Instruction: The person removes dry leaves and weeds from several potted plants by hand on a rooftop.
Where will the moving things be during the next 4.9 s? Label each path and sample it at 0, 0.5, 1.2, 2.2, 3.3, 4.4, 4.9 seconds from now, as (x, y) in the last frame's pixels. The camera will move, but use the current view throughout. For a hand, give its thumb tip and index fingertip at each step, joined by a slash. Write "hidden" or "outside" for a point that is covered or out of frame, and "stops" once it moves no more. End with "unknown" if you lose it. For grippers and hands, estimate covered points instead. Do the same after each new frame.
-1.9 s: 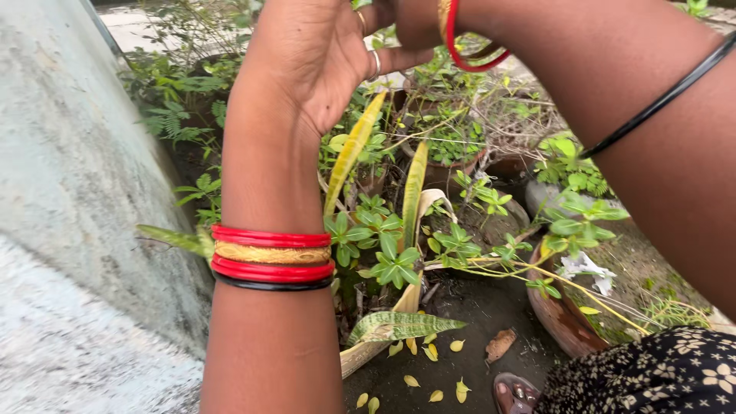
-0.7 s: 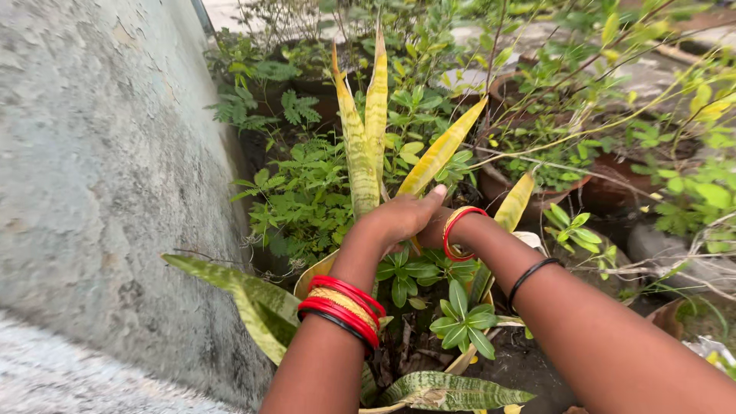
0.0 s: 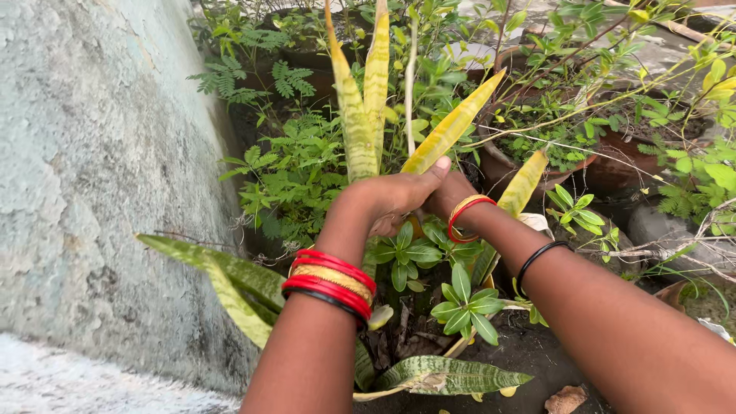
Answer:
long dry pale leaves: (409, 98) (425, 106) (420, 115) (455, 131) (468, 121) (430, 98) (420, 96)
left hand: (445, 159)/(429, 183) (439, 157)/(429, 175) (435, 196)/(413, 196) (402, 240)/(395, 235) (403, 241)/(401, 237) (451, 182)/(443, 180) (440, 162)/(428, 167)
right hand: (418, 199)/(418, 199) (426, 153)/(428, 140) (429, 186)/(418, 166) (406, 243)/(404, 236) (432, 188)/(435, 173) (459, 131)/(451, 127) (446, 123)/(434, 112)

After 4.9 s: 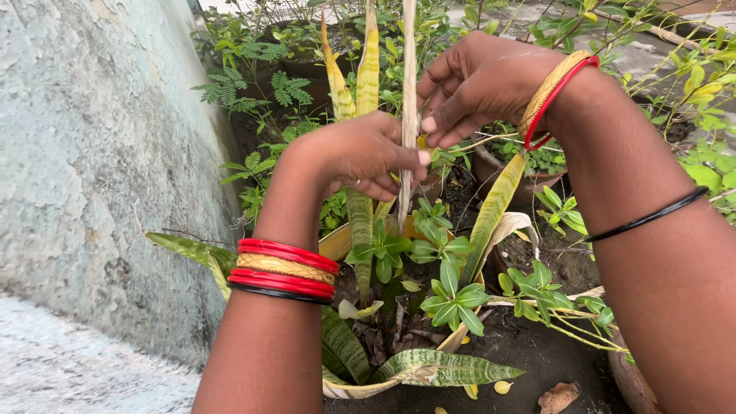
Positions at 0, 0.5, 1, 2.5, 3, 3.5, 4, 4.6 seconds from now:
long dry pale leaves: (409, 103) (401, 110) (392, 100) (415, 81) (464, 70) (513, 67) (443, 102) (425, 143)
left hand: (428, 164)/(418, 168) (424, 152)/(415, 151) (418, 149)/(408, 148) (405, 147)/(379, 148) (459, 158)/(427, 150) (489, 169)/(470, 146) (496, 221)/(485, 203) (463, 365)/(466, 337)
right hand: (433, 128)/(423, 118) (414, 155)/(414, 148) (391, 130)/(403, 135) (408, 69)/(416, 74) (473, 34)/(467, 47) (513, 42)/(508, 52) (441, 129)/(454, 128) (429, 163)/(429, 153)

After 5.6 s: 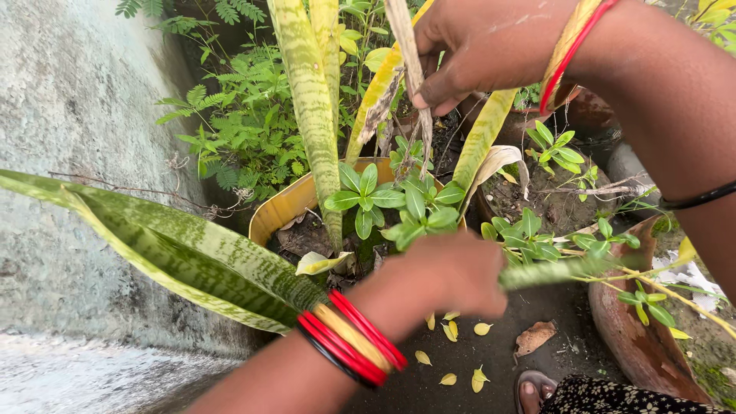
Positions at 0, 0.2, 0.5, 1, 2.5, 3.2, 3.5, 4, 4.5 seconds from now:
long dry pale leaves: (413, 71) (426, 64) (443, 62) (445, 62) (466, 36) (431, 65) (429, 66) (434, 58) (428, 51)
left hand: (486, 311)/(482, 290) (474, 266)/(465, 250) (429, 261)/(418, 224) (420, 257)/(399, 237) (492, 193)/(465, 187) (340, 289)/(347, 241) (312, 248)/(316, 213) (358, 194)/(328, 184) (318, 56)/(288, 26)
right hand: (421, 106)/(431, 91) (427, 96)/(433, 87) (441, 106)/(466, 99) (455, 112)/(480, 102) (460, 83)/(452, 77) (429, 103)/(451, 98) (428, 108)/(462, 101) (428, 115)/(437, 107) (418, 114)/(464, 106)

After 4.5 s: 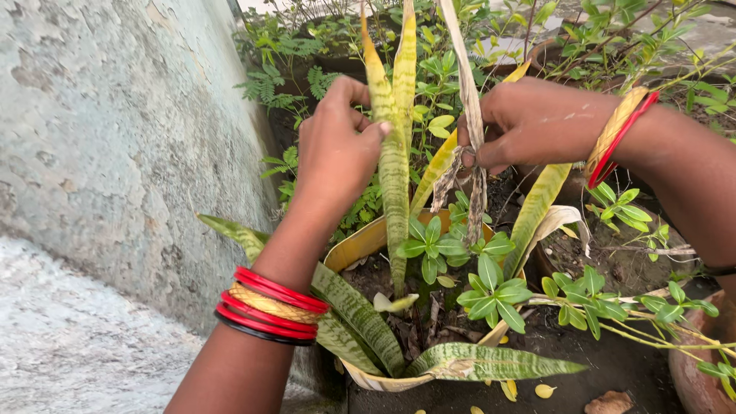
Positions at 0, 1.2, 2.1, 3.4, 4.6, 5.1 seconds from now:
long dry pale leaves: (473, 115) (592, 43) outside outside hidden hidden
left hand: (386, 123)/(364, 103) (507, 58)/outside outside outside outside (593, 150)/(611, 115)
right hand: (464, 165)/(504, 158) (589, 49)/(590, 47) outside outside outside (656, 138)/(596, 121)

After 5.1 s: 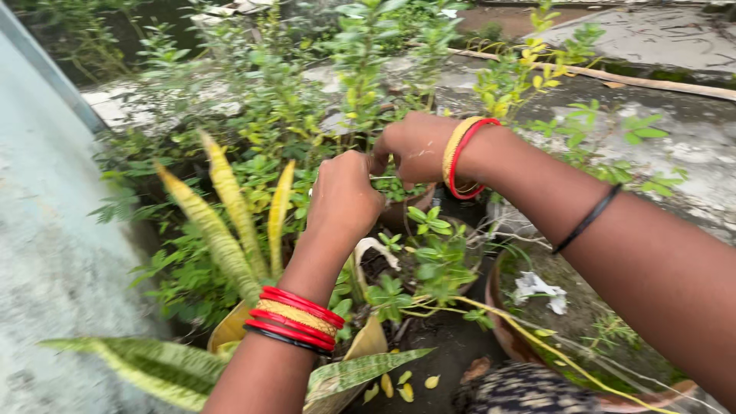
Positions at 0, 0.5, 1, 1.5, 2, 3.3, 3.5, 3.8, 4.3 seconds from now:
left hand: (373, 190)/(379, 163) (339, 247)/(324, 236) (339, 272)/(328, 257) (318, 257)/(309, 248) (309, 262)/(308, 257) (306, 271)/(311, 261) (306, 269)/(311, 261) (307, 271)/(312, 261) (310, 283)/(310, 268)
right hand: (406, 172)/(375, 168) (349, 237)/(338, 229) (352, 259)/(347, 254) (354, 247)/(344, 248) (354, 280)/(340, 280) (378, 328)/(361, 332) (380, 331)/(367, 327) (373, 327)/(363, 326) (352, 308)/(349, 315)

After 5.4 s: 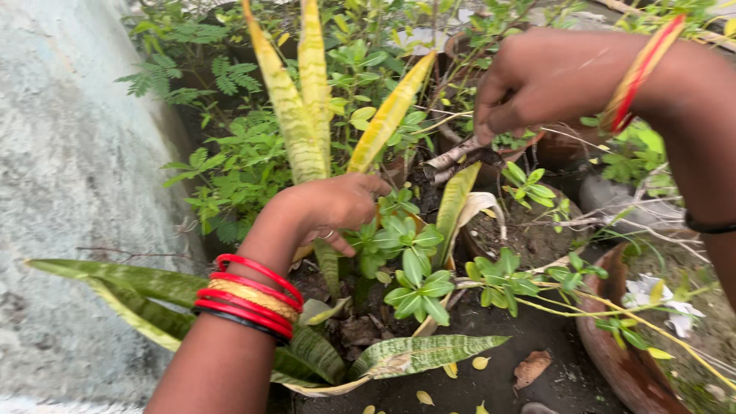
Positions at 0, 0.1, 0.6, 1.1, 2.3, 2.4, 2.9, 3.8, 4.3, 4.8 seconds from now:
short brown dead stem piece: (454, 159) (485, 183) (508, 189) (500, 182) hidden hidden hidden hidden hidden hidden
left hand: (372, 218)/(388, 191) (375, 223)/(390, 199) (403, 229)/(417, 205) (404, 226)/(422, 203) (366, 209)/(371, 197) (357, 212)/(360, 207) (370, 218)/(380, 213) (370, 222)/(375, 220) stops
right hand: (498, 137)/(492, 139) (530, 134)/(522, 142) (517, 170)/(521, 180) (507, 179)/(509, 185) (392, 218)/(396, 215) (383, 236)/(377, 236) (358, 297)/(349, 299) (360, 309)/(348, 301) (393, 335)/(364, 337) (392, 335)/(368, 346)

